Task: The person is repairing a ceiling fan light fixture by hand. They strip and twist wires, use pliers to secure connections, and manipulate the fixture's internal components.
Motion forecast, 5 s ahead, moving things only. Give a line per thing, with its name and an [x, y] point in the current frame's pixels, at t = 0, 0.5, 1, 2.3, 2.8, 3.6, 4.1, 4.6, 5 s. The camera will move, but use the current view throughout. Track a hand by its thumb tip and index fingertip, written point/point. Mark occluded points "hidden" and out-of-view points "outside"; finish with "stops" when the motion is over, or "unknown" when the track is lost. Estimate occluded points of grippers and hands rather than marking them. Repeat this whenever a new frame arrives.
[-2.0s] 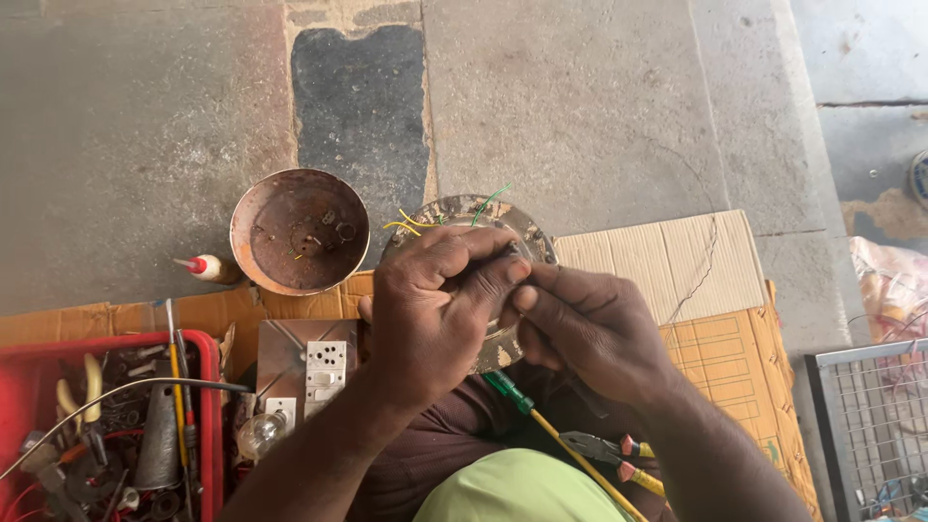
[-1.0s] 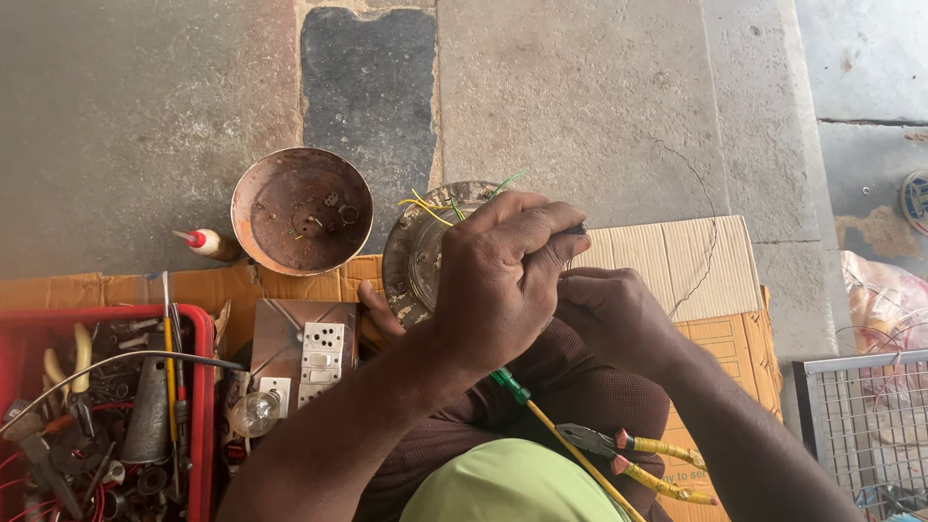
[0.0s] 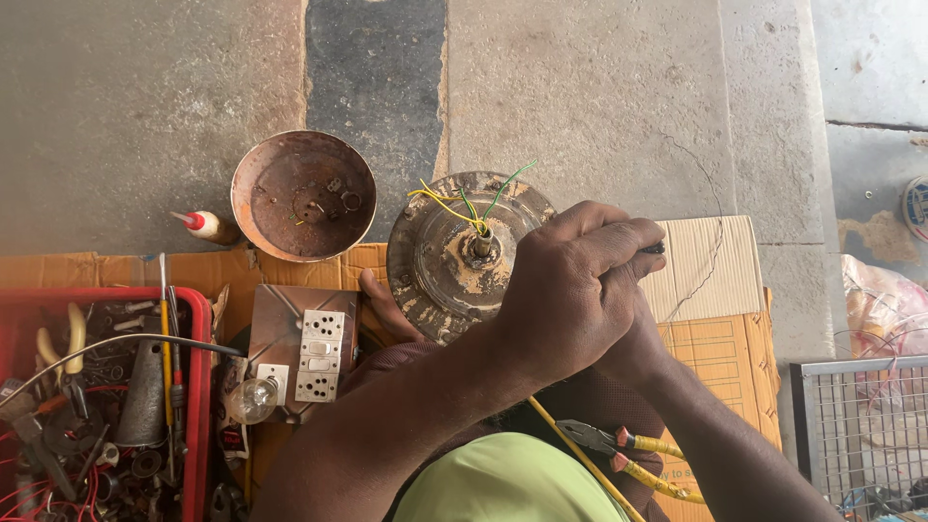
thin black wire: [655, 249] [663, 244] [655, 256] hidden [562, 280] [549, 307] hidden hidden hidden
left hand: [638, 260]/[656, 230] [657, 259]/[657, 227] [639, 272]/[642, 240] [567, 271]/[571, 248] [573, 276]/[570, 249] [547, 274]/[547, 266] [515, 328]/[539, 268] [506, 333]/[541, 276] [499, 315]/[516, 249]
right hand: [556, 310]/[566, 272] [563, 291]/[577, 250] [576, 282]/[579, 249] [574, 304]/[567, 273] [556, 312]/[545, 301] [554, 330]/[548, 326] [575, 301]/[556, 273] [578, 271]/[558, 275] [563, 261]/[557, 276]

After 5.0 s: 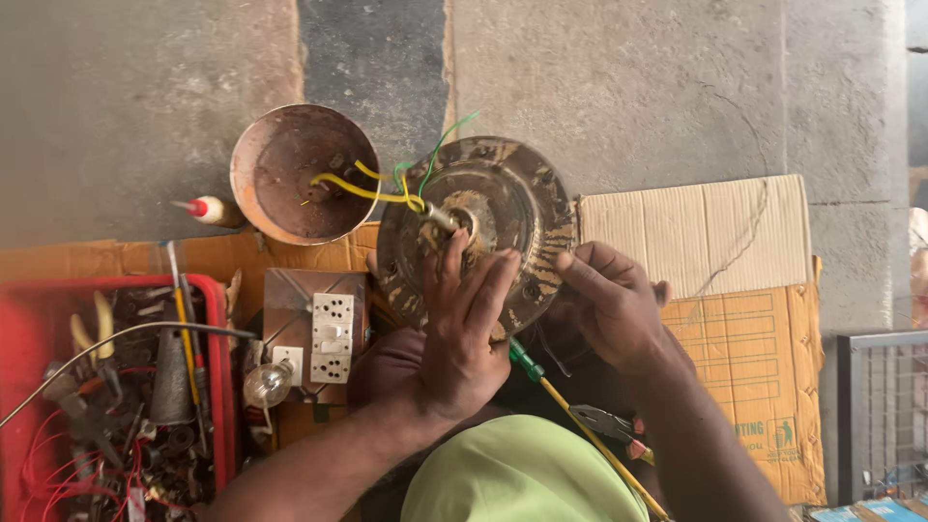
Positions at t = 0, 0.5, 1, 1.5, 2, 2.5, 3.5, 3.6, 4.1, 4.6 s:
round metal ceiling fan motor: [476, 239] [483, 256] [478, 270] [489, 256] [489, 258] [488, 314] [477, 298] stops
thin black wire: hidden [506, 305] [499, 287] [518, 273] [517, 274] [510, 366] [482, 338] [485, 321] [468, 333] [479, 328]
left hand: [499, 314]/[512, 251] [457, 307]/[497, 212] [485, 293]/[500, 196] [458, 253]/[503, 161] [454, 263]/[500, 171] [455, 349]/[501, 284] [441, 320]/[482, 268] [429, 313]/[472, 254] [470, 252]/[468, 232] [487, 291]/[496, 283]
right hand: [571, 254]/[565, 270] [554, 235]/[547, 244] [557, 225]/[547, 238] [603, 223]/[585, 236] [637, 298]/[649, 292] [576, 340]/[573, 281] [557, 337]/[554, 297] [557, 332]/[556, 291] [547, 316]/[548, 274] [553, 313]/[557, 268]

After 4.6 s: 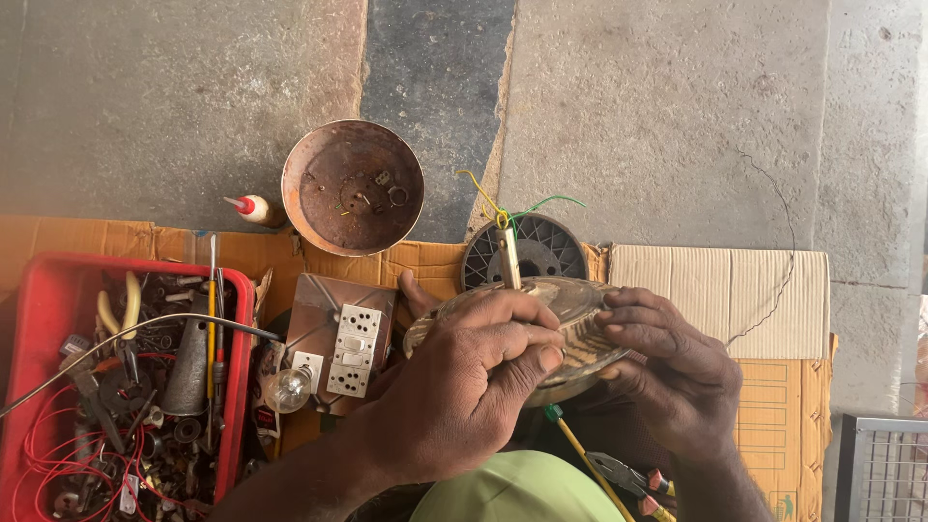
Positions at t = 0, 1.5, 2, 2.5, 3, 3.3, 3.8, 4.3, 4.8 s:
round metal ceiling fan motor: [519, 341] [515, 336] [521, 313] [527, 306] [524, 311] [516, 306] [511, 304] stops
thin black wire: [539, 399] hidden [560, 390] [575, 374] [554, 354] [521, 365] [520, 372] [605, 283] [599, 282]
left hand: [553, 362]/[558, 351] [549, 421]/[569, 365] [572, 341]/[577, 294] [568, 300]/[567, 261] [564, 320]/[571, 265] [561, 304]/[564, 256] [562, 299]/[562, 247] [573, 293]/[579, 263] [575, 297]/[577, 259]
right hand: [605, 380]/[612, 333] [613, 399]/[612, 359] [625, 326]/[622, 295] [596, 391]/[561, 379] [615, 361]/[591, 364] [614, 393]/[588, 380] [625, 381]/[607, 351] [688, 335]/[677, 316] [672, 310]/[674, 290]

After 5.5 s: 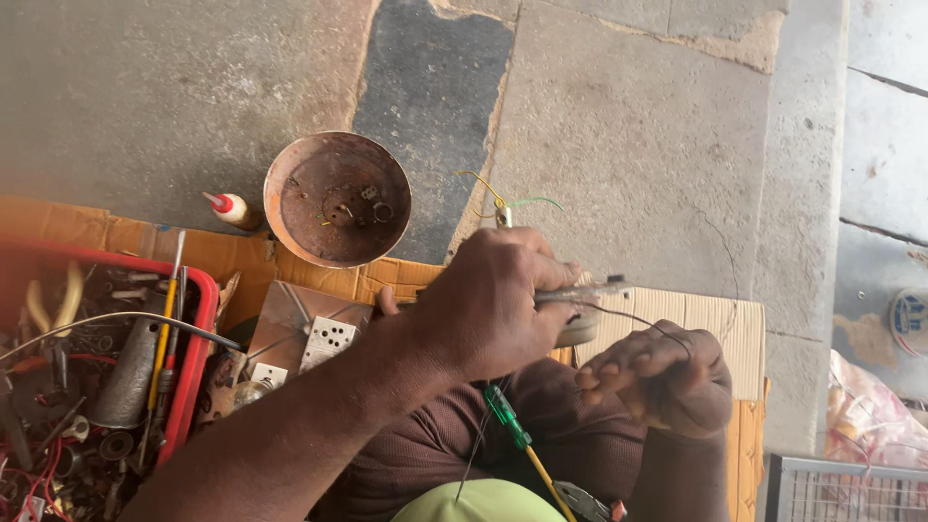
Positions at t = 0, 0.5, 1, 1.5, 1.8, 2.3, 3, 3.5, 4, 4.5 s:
round metal ceiling fan motor: [508, 304] [511, 304] [517, 313] [517, 311] [520, 314] [520, 310] [524, 290] [544, 300] [539, 314] [545, 306]
thin black wire: [616, 313] [612, 334] [612, 354] [626, 333] [628, 332] [635, 337] [612, 324] [624, 321] [647, 324] [614, 307]
left hand: [570, 305]/[577, 274] [578, 314]/[577, 286] [574, 315]/[568, 302] [594, 324]/[572, 306] [590, 327]/[574, 313] [595, 339]/[592, 297] [606, 326]/[594, 285] [599, 306]/[602, 275] [594, 310]/[584, 289] [577, 293]/[576, 263]
right hand: [698, 373]/[646, 367] [688, 397]/[672, 432] [655, 457]/[625, 453] [636, 394]/[630, 377] [641, 372]/[647, 354] [649, 367]/[651, 351] [627, 352]/[633, 335] [627, 378]/[600, 367] [613, 371]/[596, 360] [593, 392]/[578, 349]

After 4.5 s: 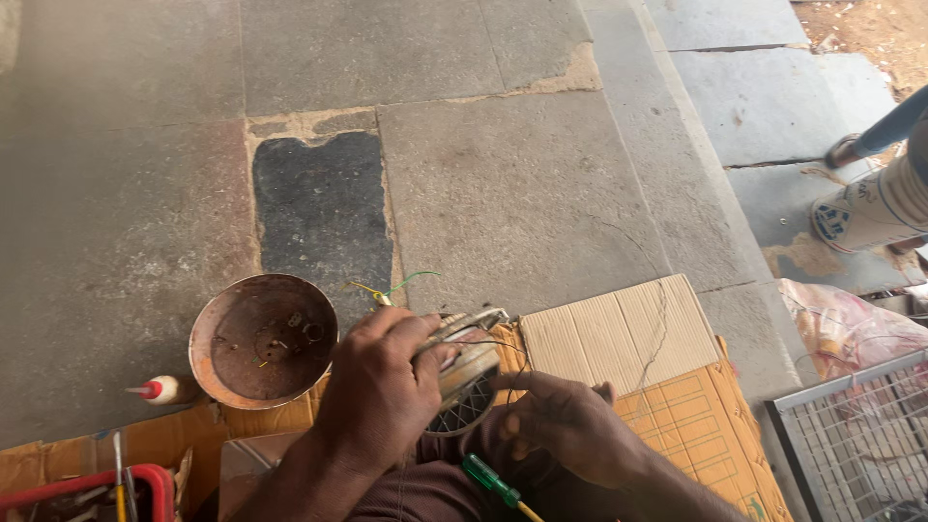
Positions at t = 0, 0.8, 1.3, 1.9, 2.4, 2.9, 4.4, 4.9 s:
round metal ceiling fan motor: [422, 368] [414, 369] [427, 380] [429, 384] [431, 386] [421, 375] [408, 358] [398, 354]
thin black wire: [490, 342] [486, 347] [490, 355] [515, 377] [520, 369] [504, 382] [478, 365] [402, 448]
left hand: [444, 347]/[435, 322] [454, 347]/[448, 328] [468, 353]/[458, 333] [499, 365]/[483, 345] [477, 374]/[487, 348] [467, 387]/[475, 355] [456, 366]/[464, 326] [451, 348]/[452, 314]
right hand: [508, 423]/[489, 389] [499, 410]/[491, 403] [515, 397]/[513, 385] [529, 428]/[514, 416] [564, 395]/[561, 375] [548, 399]/[548, 380] [521, 385]/[499, 360] [493, 358]/[471, 334]

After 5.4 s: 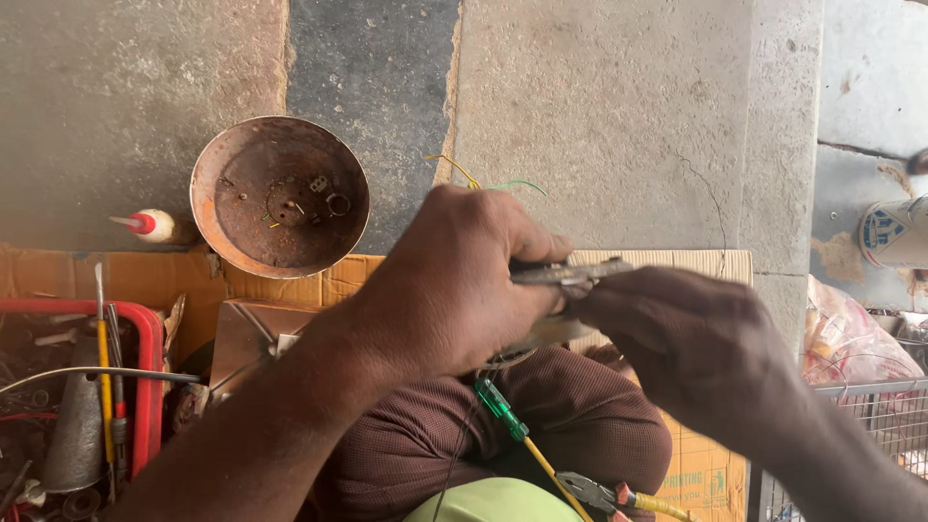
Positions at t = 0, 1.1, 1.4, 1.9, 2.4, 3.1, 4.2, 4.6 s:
round metal ceiling fan motor: [490, 300] [478, 282] [479, 276] [502, 271] [542, 277] [513, 259] [515, 278] [517, 272]
thin black wire: [467, 413] [467, 396] [592, 247] [571, 216] [583, 222] [592, 199] [572, 257] [577, 245]
left hand: [563, 301]/[573, 264] [552, 273]/[564, 237] [553, 261]/[558, 232] [545, 242]/[547, 201] [549, 245]/[553, 191] [574, 221]/[561, 219] [556, 263]/[556, 203] [554, 255]/[551, 196]
right hand: [599, 321]/[579, 295] [592, 295]/[579, 266] [573, 282]/[562, 259] [585, 269]/[581, 255] [587, 281]/[578, 243] [578, 283]/[553, 249] [558, 302]/[539, 298] [560, 287]/[549, 271]

